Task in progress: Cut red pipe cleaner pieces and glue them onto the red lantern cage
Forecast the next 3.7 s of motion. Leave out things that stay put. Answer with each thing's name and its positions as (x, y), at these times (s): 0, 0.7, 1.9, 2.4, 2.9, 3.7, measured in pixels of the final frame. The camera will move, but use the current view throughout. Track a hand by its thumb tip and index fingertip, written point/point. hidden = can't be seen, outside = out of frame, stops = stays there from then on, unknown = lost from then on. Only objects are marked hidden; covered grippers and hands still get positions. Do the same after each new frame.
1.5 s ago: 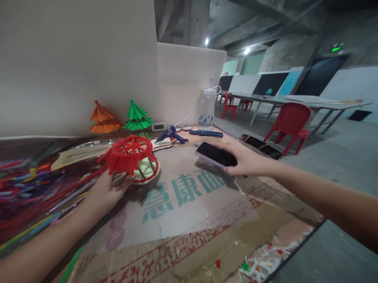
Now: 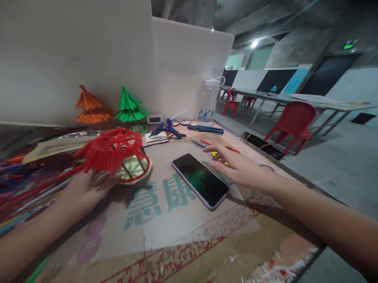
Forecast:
red lantern cage: (118, 156) (122, 155) hidden (118, 154) (81, 123) (72, 120)
smartphone in purple case: (200, 180) (196, 171) (222, 141) (241, 146) (239, 146) (233, 144)
short red pipe cleaner piece: hidden hidden hidden hidden (115, 173) (108, 177)
left hand: (124, 170)/(114, 172) (126, 171)/(127, 164) unknown
right hand: (209, 165)/(202, 153) (202, 190)/(194, 153) (223, 154)/(221, 128) (233, 147)/(233, 133) (201, 141)/(198, 131) (122, 175)/(127, 175)

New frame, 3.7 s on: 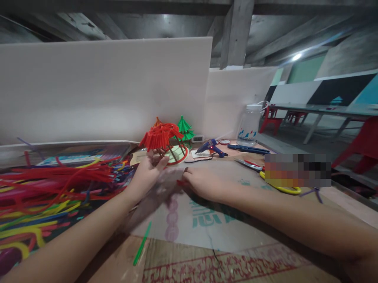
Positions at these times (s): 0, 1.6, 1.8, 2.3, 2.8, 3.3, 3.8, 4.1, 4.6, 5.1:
red lantern cage: (165, 142) (190, 170) (188, 171) (188, 172) (189, 173) (190, 173) (189, 172) (188, 173) (189, 173) (192, 171)
short red pipe cleaner piece: (180, 183) (209, 180) (210, 177) (211, 177) (210, 179) (210, 179) (209, 180) (209, 180) (209, 181) hidden
left hand: (170, 156)/(166, 154) (194, 185)/(193, 179) (191, 184)/(190, 179) (187, 185)/(189, 181) (188, 187)/(191, 179) (188, 188)/(190, 184) (187, 187)/(190, 181) (187, 187)/(188, 184) (186, 187)/(189, 183) (187, 183)/(189, 178)
right hand: (185, 183)/(185, 185) (204, 182)/(208, 194) (206, 183)/(209, 196) (209, 183)/(213, 198) (208, 184)/(216, 199) (206, 184)/(214, 203) (207, 181)/(205, 186) (205, 184)/(206, 188) (205, 185)/(206, 189) (201, 208)/(209, 215)

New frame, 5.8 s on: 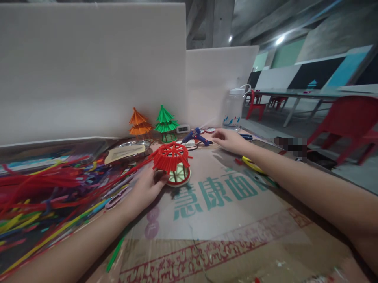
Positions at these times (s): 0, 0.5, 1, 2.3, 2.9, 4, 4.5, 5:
red lantern cage: (173, 163) (173, 163) (146, 146) hidden (168, 159) stops
blue hot glue gun: (196, 135) (192, 135) (205, 116) (206, 171) stops
left hand: (169, 174)/(170, 168) (170, 173)/(170, 163) (149, 158)/(151, 156) unknown
right hand: (213, 140)/(212, 140) (194, 142)/(196, 140) (202, 126)/(201, 128) (202, 180)/(202, 167) stops

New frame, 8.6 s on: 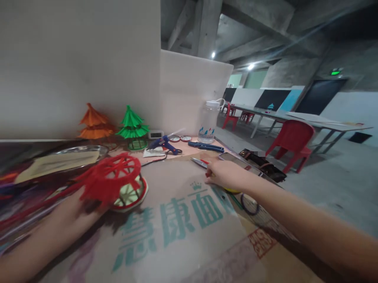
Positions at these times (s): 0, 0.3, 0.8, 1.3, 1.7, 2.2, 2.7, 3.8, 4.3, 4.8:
red lantern cage: (118, 182) (101, 162) (21, 122) (99, 163) (121, 176) (128, 180) (130, 181) (125, 186) (124, 186) (128, 184)
short red pipe cleaner piece: (208, 174) (200, 165) (191, 137) (174, 149) (140, 186) (142, 192) (144, 189) (142, 189) (141, 191) hidden
left hand: (117, 199)/(117, 184) (99, 181)/(99, 174) (34, 145)/(40, 140) (98, 180)/(101, 171) (113, 198)/(118, 185) (118, 201)/(124, 187) (119, 201)/(123, 184) (120, 201)/(127, 184) stops
right hand: (206, 178)/(210, 178) (198, 169)/(197, 171) (185, 141)/(187, 143) (166, 151)/(173, 157) (143, 195)/(148, 207) (141, 203)/(152, 215) (141, 202)/(149, 210) (130, 199)/(144, 204) (137, 190)/(144, 204) (144, 189)/(145, 178)

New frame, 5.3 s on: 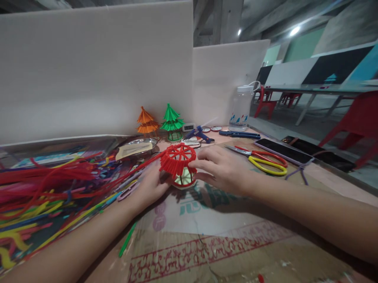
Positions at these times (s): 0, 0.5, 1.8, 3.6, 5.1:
red lantern cage: (180, 164) (179, 165) (194, 155) (179, 166) (179, 166)
long red pipe cleaner: hidden hidden (155, 156) (159, 82) hidden
left hand: (177, 175)/(180, 165) (176, 176)/(180, 166) (143, 165)/(148, 163) (140, 103)/(138, 111) unknown
right hand: (195, 174)/(189, 167) (195, 173)/(188, 168) (207, 165)/(202, 168) unknown

